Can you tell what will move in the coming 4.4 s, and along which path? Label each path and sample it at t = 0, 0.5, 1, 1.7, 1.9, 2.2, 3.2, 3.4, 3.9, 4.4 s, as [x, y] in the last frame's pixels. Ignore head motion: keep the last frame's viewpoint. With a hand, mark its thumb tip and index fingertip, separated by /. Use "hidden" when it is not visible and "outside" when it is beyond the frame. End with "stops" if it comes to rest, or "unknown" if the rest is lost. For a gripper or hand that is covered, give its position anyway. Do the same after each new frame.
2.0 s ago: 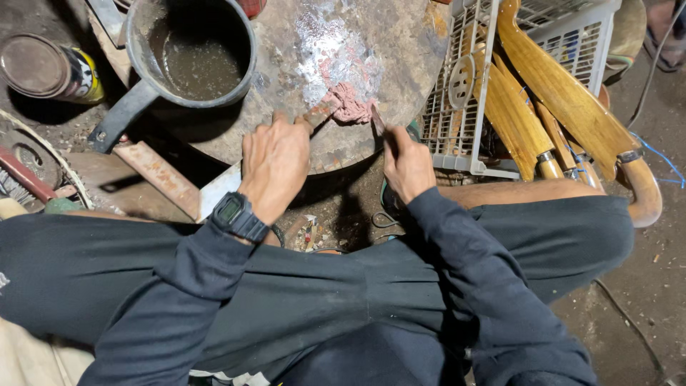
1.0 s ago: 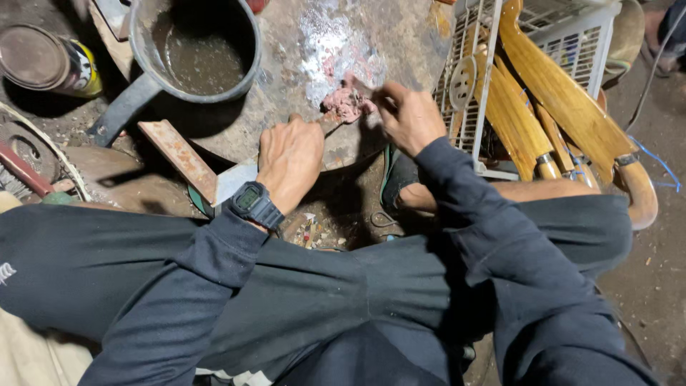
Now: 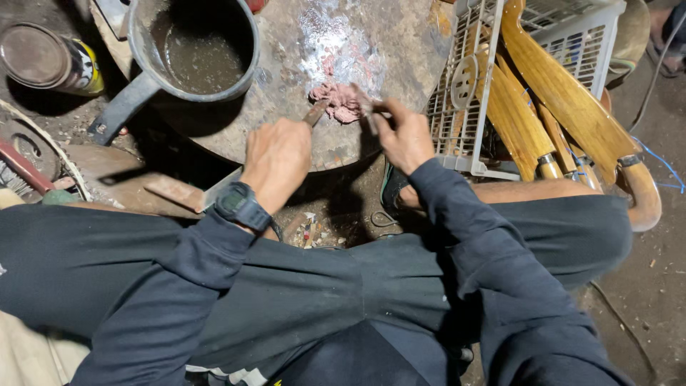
bent rusty metal scraper: [223, 187] [235, 183] [237, 179] [225, 181] [227, 175] [231, 173] [198, 186] [194, 187] [193, 189] [199, 185]
small metal mixing blade: [368, 106] [359, 106] [362, 117] [380, 81] [356, 100] [356, 98] [371, 125] [376, 101] [375, 114] [359, 108]
left hand: [297, 139]/[296, 145] [302, 146]/[301, 149] [303, 141]/[301, 148] [294, 142]/[294, 144] [296, 133]/[298, 135] [297, 135]/[296, 143] [286, 139]/[283, 140] [282, 140]/[279, 140] [283, 139]/[279, 138] [288, 143]/[283, 144]
right hand: [378, 121]/[374, 111] [375, 114]/[371, 105] [376, 121]/[372, 107] [395, 103]/[392, 96] [376, 104]/[372, 99] [384, 110]/[376, 96] [387, 126]/[381, 113] [389, 123]/[382, 113] [386, 128]/[375, 111] [383, 122]/[374, 100]

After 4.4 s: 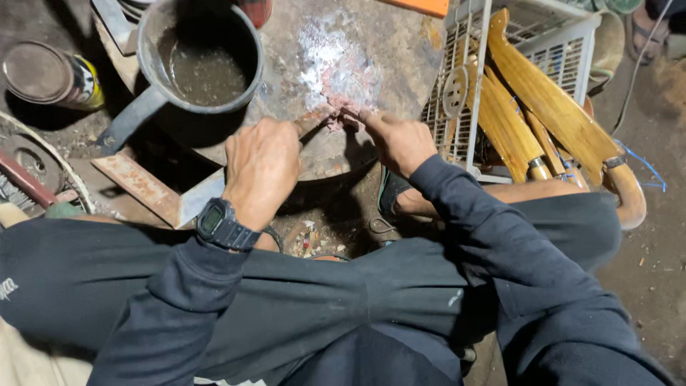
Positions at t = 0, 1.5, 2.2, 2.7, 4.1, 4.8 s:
bent rusty metal scraper: [202, 196] [213, 182] [220, 184] [214, 196] [207, 195] [225, 190]
small metal mixing blade: [356, 116] [360, 140] [382, 105] [372, 107] [364, 110] [340, 123]
right hand: [380, 129]/[371, 108] [376, 137]/[374, 134] [396, 128]/[383, 111] [391, 122]/[375, 106] [385, 126]/[368, 109] [366, 151]/[356, 120]

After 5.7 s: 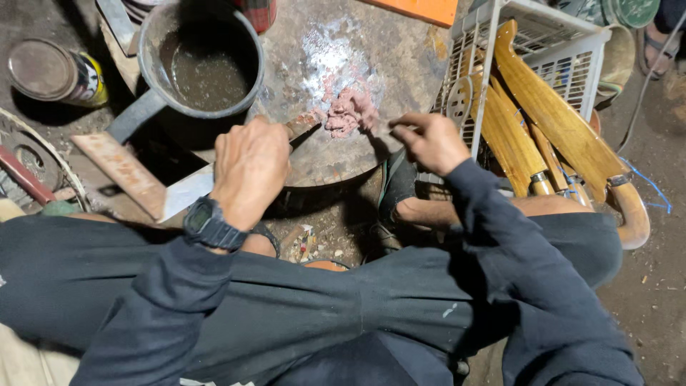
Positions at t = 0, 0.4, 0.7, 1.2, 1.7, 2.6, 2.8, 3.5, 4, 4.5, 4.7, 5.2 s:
bent rusty metal scraper: [189, 192] [213, 181] [223, 184] [220, 182] [243, 179] [236, 182] [234, 181] [234, 183] [222, 194] [235, 178] stops
small metal mixing blade: [383, 128] [365, 105] [371, 125] [369, 126] [377, 111] [371, 106] [378, 135] [360, 111] [372, 132] [376, 107] [364, 126] [378, 120]
left hand: [272, 147]/[274, 150] [294, 149]/[291, 151] [298, 144]/[295, 146] [299, 147]/[296, 148] [312, 151]/[310, 157] [308, 148]/[305, 152] [304, 146]/[301, 150] [304, 149]/[302, 153] [301, 149]/[298, 153] [303, 143]/[299, 153] [306, 144]/[303, 152] [310, 145]/[306, 154]
right hand: [401, 132]/[396, 125] [379, 119]/[373, 104] [399, 137]/[384, 122] [390, 145]/[379, 130] [390, 127]/[384, 116] [386, 132]/[380, 118] [386, 134]/[382, 125] [392, 134]/[376, 111] [387, 141]/[372, 124] [388, 132]/[385, 119] [382, 140]/[371, 121] [390, 143]/[380, 120]

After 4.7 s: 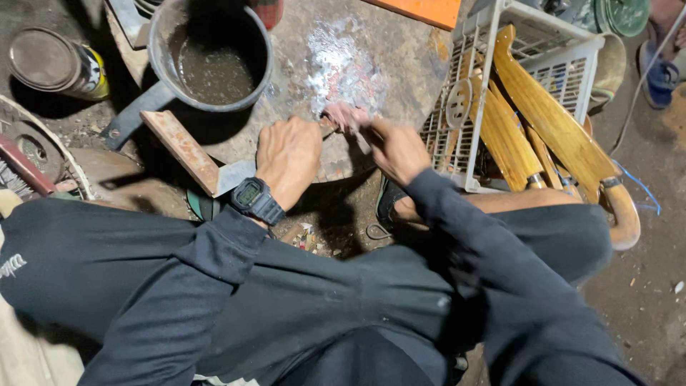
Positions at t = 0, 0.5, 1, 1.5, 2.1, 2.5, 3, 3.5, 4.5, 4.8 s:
small metal mixing blade: [361, 127] [375, 121] [358, 117] [354, 122] [372, 124] [365, 118] [358, 103] [358, 129] [356, 109] [358, 106]
right hand: [378, 140]/[369, 122] [386, 143]/[376, 121] [383, 135]/[371, 114] [384, 136]/[374, 117] [388, 141]/[376, 121] [377, 133]/[371, 121] [383, 131]/[377, 117] [383, 137]/[367, 115] [387, 126]/[375, 109] [380, 130]/[370, 115]

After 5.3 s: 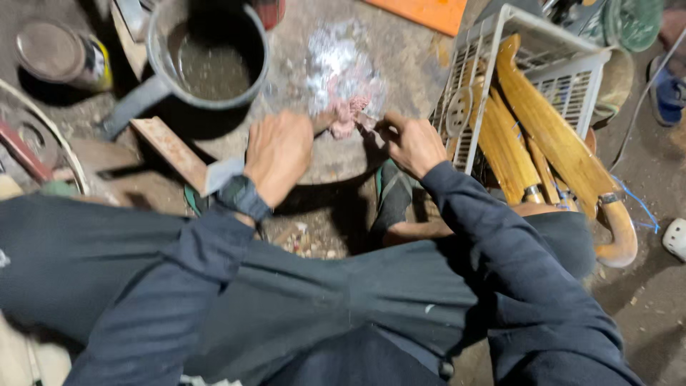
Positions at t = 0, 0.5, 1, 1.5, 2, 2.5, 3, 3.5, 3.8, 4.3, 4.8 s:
bent rusty metal scraper: [224, 174] [230, 180] [226, 181] [212, 181] [217, 177] [228, 176] [215, 177] [211, 195] [212, 184] [221, 181] [219, 176]
small metal mixing blade: [374, 119] [359, 98] [365, 125] [372, 147] [365, 134] [371, 128] [372, 112] [371, 101] [353, 117] [353, 96] [353, 132]
left hand: [297, 140]/[293, 148] [302, 148]/[300, 153] [300, 150]/[294, 155] [292, 154]/[288, 157] [303, 146]/[301, 142] [303, 148]/[298, 152] [295, 141]/[291, 144] [291, 159]/[289, 161] [289, 150]/[285, 153] [296, 151]/[289, 154] [298, 149]/[293, 151]
right hand: [384, 139]/[377, 124] [384, 132]/[377, 113] [382, 147]/[373, 123] [381, 159]/[379, 151] [374, 129]/[374, 119] [379, 134]/[371, 121] [383, 129]/[381, 114] [386, 117]/[383, 102] [367, 130]/[356, 107] [377, 116]/[361, 105] [375, 140]/[367, 124]

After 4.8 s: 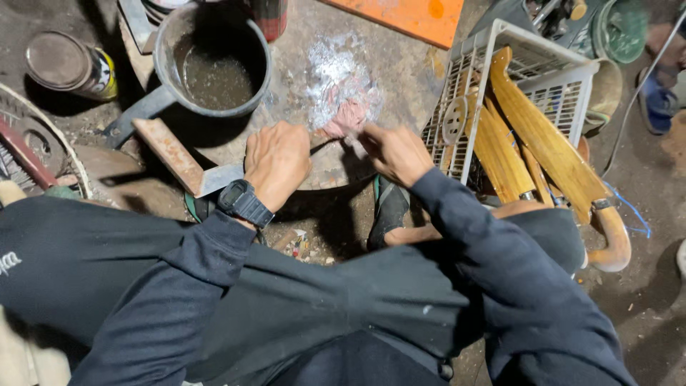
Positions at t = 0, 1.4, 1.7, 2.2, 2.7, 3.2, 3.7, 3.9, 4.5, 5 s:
bent rusty metal scraper: [222, 178] [215, 178] [238, 172] [222, 179] [232, 176] [232, 179] [232, 178] [234, 178] [229, 180] [226, 182]
small metal mixing blade: [355, 136] [372, 139] [368, 123] [378, 140] [377, 124] [365, 121] [358, 136] [366, 111] [367, 121] [371, 125]
lump of pink putty: [346, 118] [350, 121] [353, 112] [351, 129] [346, 123] [345, 120] [346, 131] [349, 124] [352, 125] [360, 125]
left hand: [300, 152]/[295, 154] [293, 145]/[292, 150] [312, 143]/[307, 151] [304, 150]/[298, 153] stops
right hand: [376, 144]/[369, 128] [389, 149]/[382, 135] [390, 137]/[382, 118] [394, 155]/[386, 137] [389, 135]/[386, 127] [391, 141]/[381, 122] [384, 149]/[375, 130] stops

